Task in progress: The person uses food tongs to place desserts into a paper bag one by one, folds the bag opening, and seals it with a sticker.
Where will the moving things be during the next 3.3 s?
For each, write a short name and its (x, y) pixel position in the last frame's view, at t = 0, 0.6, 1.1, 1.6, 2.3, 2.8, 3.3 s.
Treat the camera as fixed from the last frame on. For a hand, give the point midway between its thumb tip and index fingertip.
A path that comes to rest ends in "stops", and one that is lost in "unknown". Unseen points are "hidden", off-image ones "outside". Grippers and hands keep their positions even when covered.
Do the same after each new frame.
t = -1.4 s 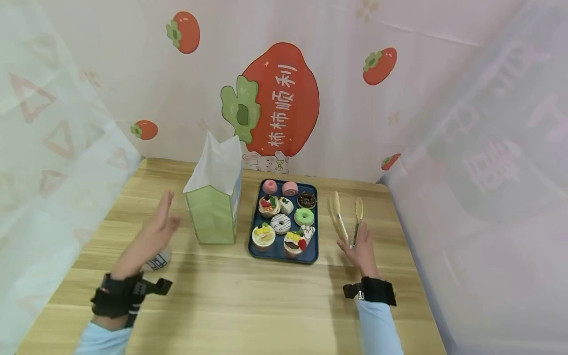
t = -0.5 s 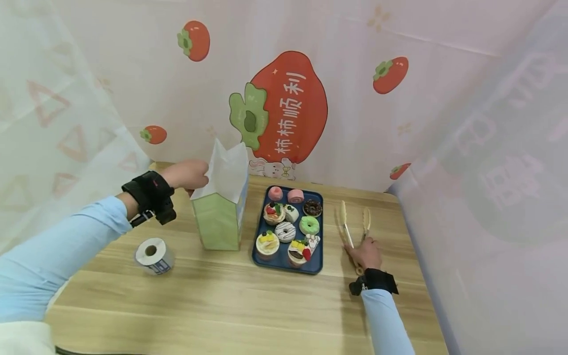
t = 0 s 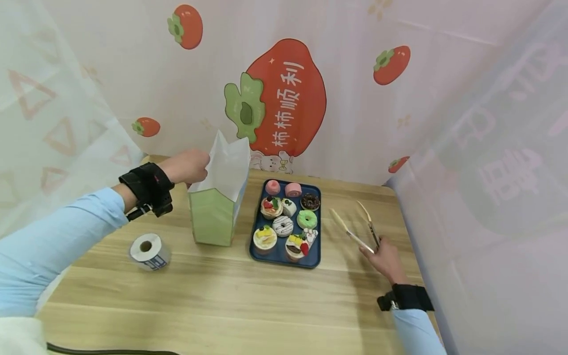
metal food tongs with cream tips: (360, 231) (334, 267) (321, 264) (325, 263) (325, 204) (283, 169) (255, 169)
round cake with strawberry, mango and chocolate: (296, 247) (296, 247) (296, 247) (300, 245) (299, 182) (247, 161) (231, 179)
right hand: (365, 247) (348, 280) (333, 278) (339, 275) (345, 219) (302, 177) (271, 170)

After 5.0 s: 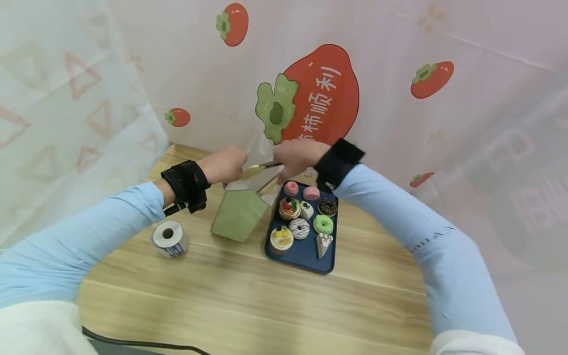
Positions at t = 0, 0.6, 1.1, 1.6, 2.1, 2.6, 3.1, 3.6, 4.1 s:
metal food tongs with cream tips: (264, 177) (322, 200) (315, 253) (304, 263) (305, 262) (333, 244) (337, 191) (308, 168) (285, 170)
round cream cake with yellow fruit: (280, 240) (280, 240) (280, 240) (280, 240) (284, 238) (307, 214) (306, 163) (270, 158) (260, 174)
right hand: (276, 177) (340, 212) (327, 266) (313, 276) (314, 275) (345, 257) (354, 204) (322, 169) (302, 165)

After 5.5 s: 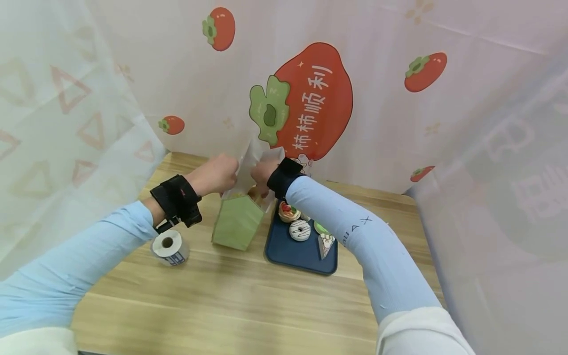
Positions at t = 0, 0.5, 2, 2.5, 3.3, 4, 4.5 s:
metal food tongs with cream tips: (255, 191) (259, 182) (348, 261) (349, 263) (359, 259) (332, 188) (288, 168)
triangular white cake slice: (325, 245) (325, 245) (325, 245) (325, 245) (332, 232) (290, 162) (256, 170)
right hand: (261, 189) (267, 180) (363, 272) (361, 276) (370, 273) (347, 204) (302, 170)

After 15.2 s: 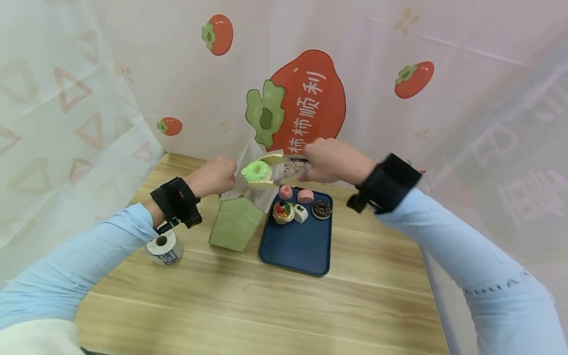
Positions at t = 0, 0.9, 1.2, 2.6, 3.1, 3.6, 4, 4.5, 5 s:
metal food tongs with cream tips: (280, 168) (238, 183) (240, 181) (309, 207) (298, 215) (297, 215) (298, 212) (326, 190) (303, 160)
tart with berries and green leaf: (283, 212) (283, 212) (283, 212) (283, 212) (283, 212) (282, 213) (285, 209) (304, 178) (275, 150)
left hand: (225, 181) (222, 185) (220, 185) (214, 182) (214, 182) (212, 182) (212, 182) (215, 181) (217, 182)
right hand: (297, 174) (247, 179) (252, 182) (325, 223) (311, 226) (308, 227) (312, 224) (341, 209) (322, 175)

